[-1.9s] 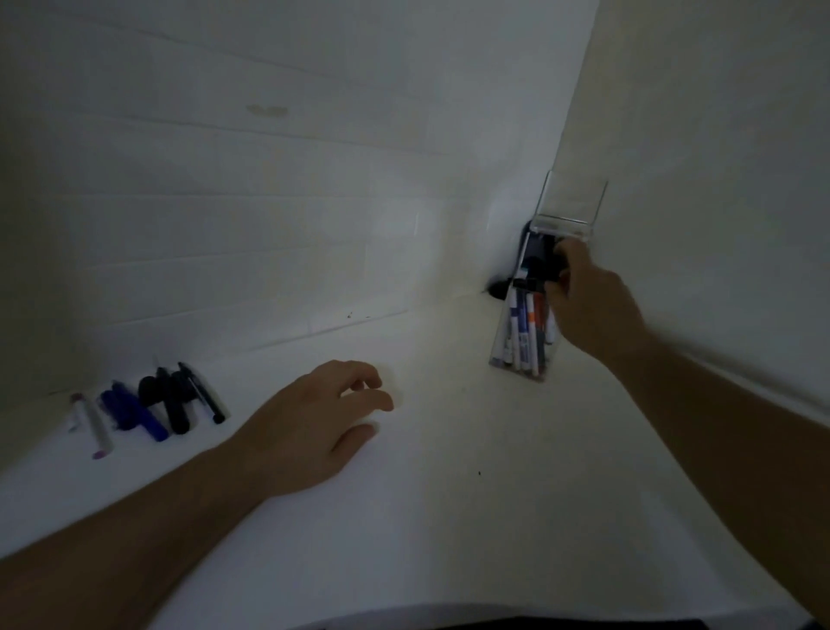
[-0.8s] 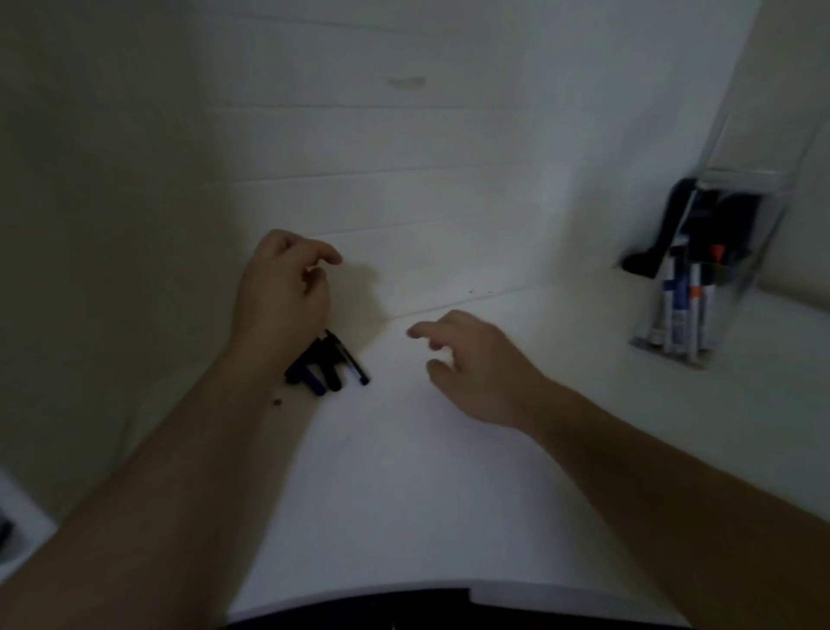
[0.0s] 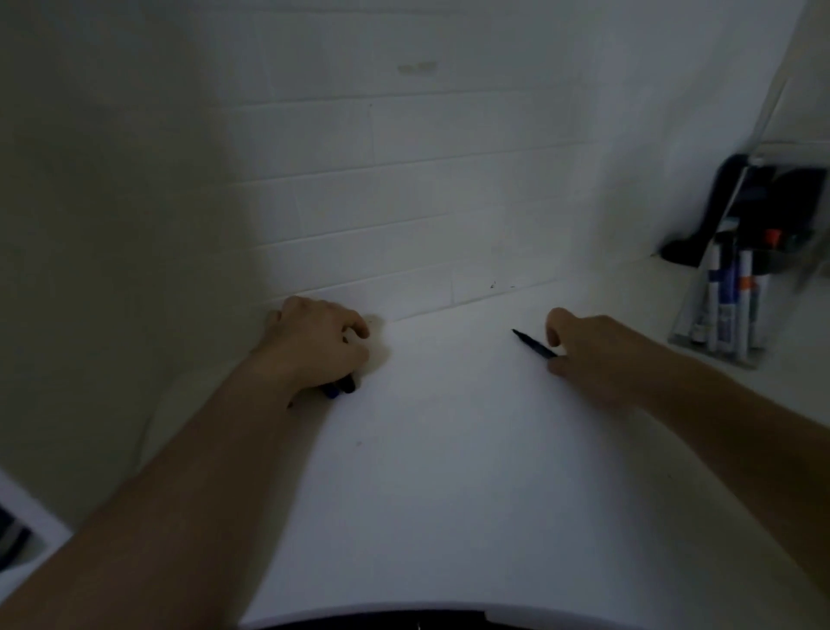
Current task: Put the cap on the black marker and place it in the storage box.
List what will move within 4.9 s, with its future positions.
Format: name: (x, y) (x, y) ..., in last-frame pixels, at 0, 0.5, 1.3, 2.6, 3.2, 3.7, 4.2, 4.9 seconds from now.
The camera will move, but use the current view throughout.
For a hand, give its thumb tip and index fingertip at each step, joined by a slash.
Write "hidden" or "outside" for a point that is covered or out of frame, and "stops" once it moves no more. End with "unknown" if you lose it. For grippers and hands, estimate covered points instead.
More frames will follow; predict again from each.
thin black marker: (538, 346) (539, 330) (532, 348) (790, 197) (766, 300) (762, 308) (758, 316) (758, 316)
slim black cap: (383, 330) (409, 316) (474, 343) (822, 145) (775, 242) hidden hidden hidden
thick black marker: (346, 383) (346, 383) (346, 383) (346, 383) (346, 383) (346, 383) (337, 350) (498, 335)
left hand: (363, 351)/(368, 333) (425, 318)/(428, 316) (483, 353)/(491, 334) (531, 394)/(556, 369) (538, 410)/(566, 396) (463, 336)/(480, 334) (297, 291)/(323, 273) (353, 348)/(369, 335)
right hand: (551, 358)/(560, 342) (570, 351)/(552, 337) (530, 346)/(529, 348) (802, 175)/(811, 157) (815, 241)/(788, 234) (666, 304)/(646, 263) (335, 374)/(330, 372) (502, 350)/(529, 354)

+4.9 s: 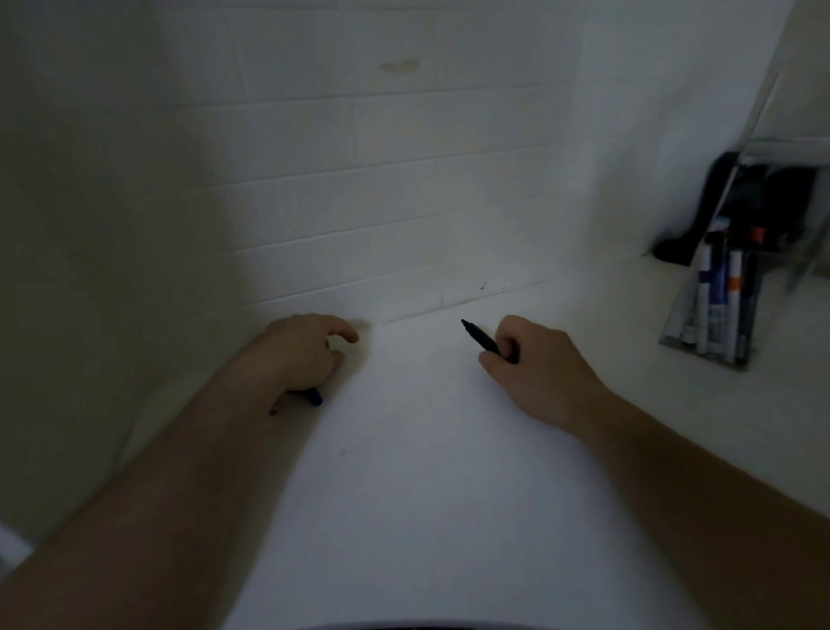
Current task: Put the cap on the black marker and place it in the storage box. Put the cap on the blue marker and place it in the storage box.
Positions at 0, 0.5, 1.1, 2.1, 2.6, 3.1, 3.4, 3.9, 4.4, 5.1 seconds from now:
thick black marker: (485, 340) (488, 334) (488, 329) (477, 352) (473, 354) (632, 263) outside (758, 301) hidden hidden
wide black cap: hidden hidden (410, 339) (443, 349) (444, 353) (636, 204) outside (783, 245) hidden hidden
blue marker: (311, 395) (311, 395) (311, 395) (311, 395) (311, 395) (311, 395) (311, 395) (311, 395) (311, 395) (303, 377)
left hand: (340, 353)/(357, 340) (378, 336)/(388, 326) (401, 342)/(423, 338) (439, 349)/(448, 350) (450, 351)/(454, 355) (511, 393)/(549, 354) (525, 410)/(560, 403) (519, 413)/(551, 405) (486, 385)/(534, 359) (243, 310)/(271, 299)
right hand: (491, 354)/(518, 358) (487, 345)/(509, 343) (489, 332)/(480, 323) (469, 348)/(477, 356) (467, 350)/(470, 354) (627, 231)/(628, 221) outside (806, 255)/(786, 246) (705, 283)/(690, 220) (302, 390)/(303, 374)

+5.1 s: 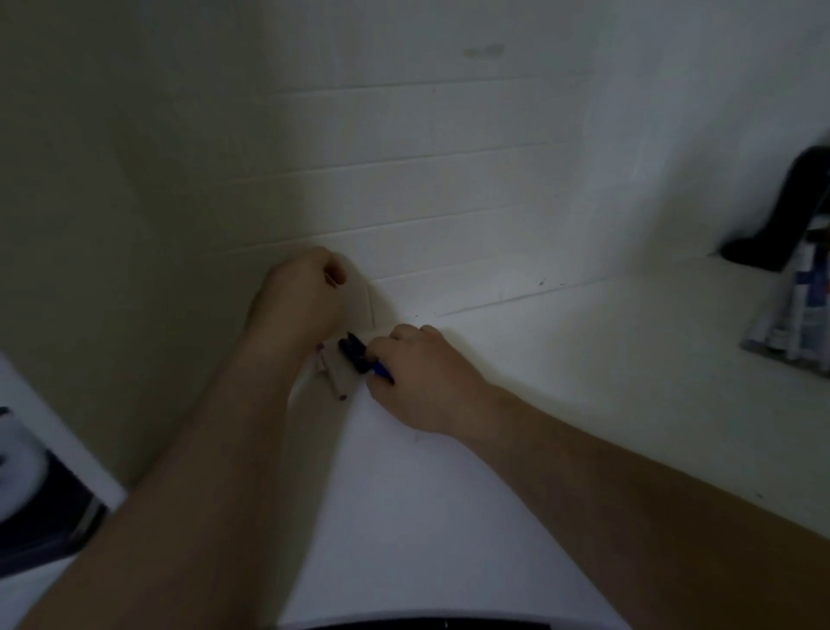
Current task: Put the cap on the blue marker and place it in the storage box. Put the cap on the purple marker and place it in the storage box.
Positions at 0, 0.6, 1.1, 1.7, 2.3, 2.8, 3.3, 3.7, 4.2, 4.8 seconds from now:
blue marker: (373, 362) (579, 340) (569, 335) (563, 341) (569, 351) (611, 314) outside outside outside outside
blue cap: (353, 356) (357, 366) (490, 333) (496, 333) (522, 346) (576, 303) outside hidden hidden hidden
white and purple marker: (332, 373) (332, 373) (332, 373) (332, 373) (332, 373) (332, 373) (332, 373) (332, 373) (353, 362) (376, 350)
left hand: (316, 294)/(342, 284) (360, 369)/(374, 345) (492, 345)/(500, 334) (500, 344)/(510, 335) (523, 344)/(517, 347) (537, 361)/(544, 296) (582, 422)/(613, 394) (575, 422)/(612, 403) (455, 285)/(478, 273) (294, 291)/(313, 289)
right hand: (371, 376)/(370, 361) (603, 346)/(595, 347) (565, 339)/(562, 328) (560, 343)/(554, 334) (546, 351)/(543, 352) (597, 314)/(587, 306) outside outside (619, 340)/(587, 307) (376, 367)/(388, 357)

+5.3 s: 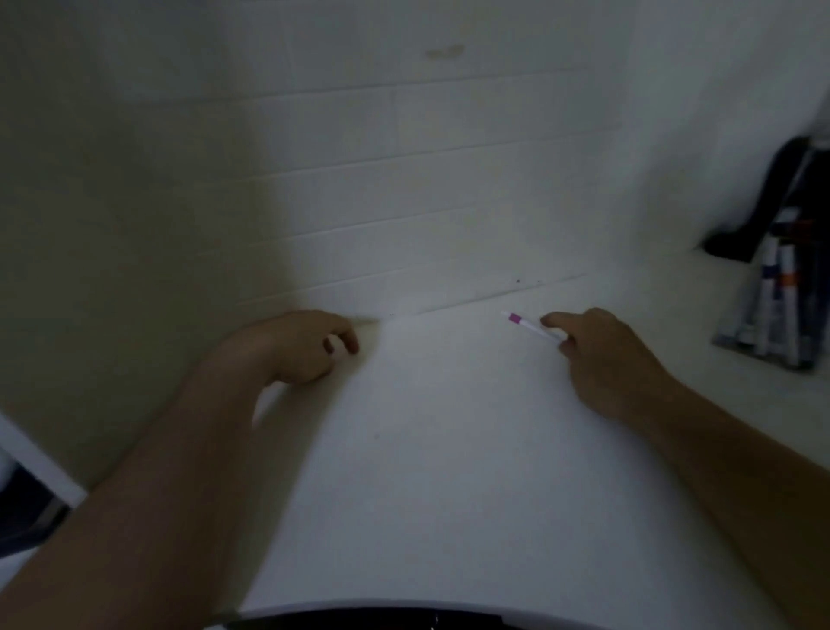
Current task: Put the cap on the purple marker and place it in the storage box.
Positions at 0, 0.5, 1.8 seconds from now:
white and purple marker: (537, 329) (527, 339) (515, 345)
small white cap: (359, 353) (448, 333) (486, 341)
left hand: (325, 357)/(358, 349) (439, 343)/(442, 338) (488, 345)/(485, 338)
right hand: (568, 350)/(543, 327) (516, 332)/(528, 345) (516, 343)/(496, 334)

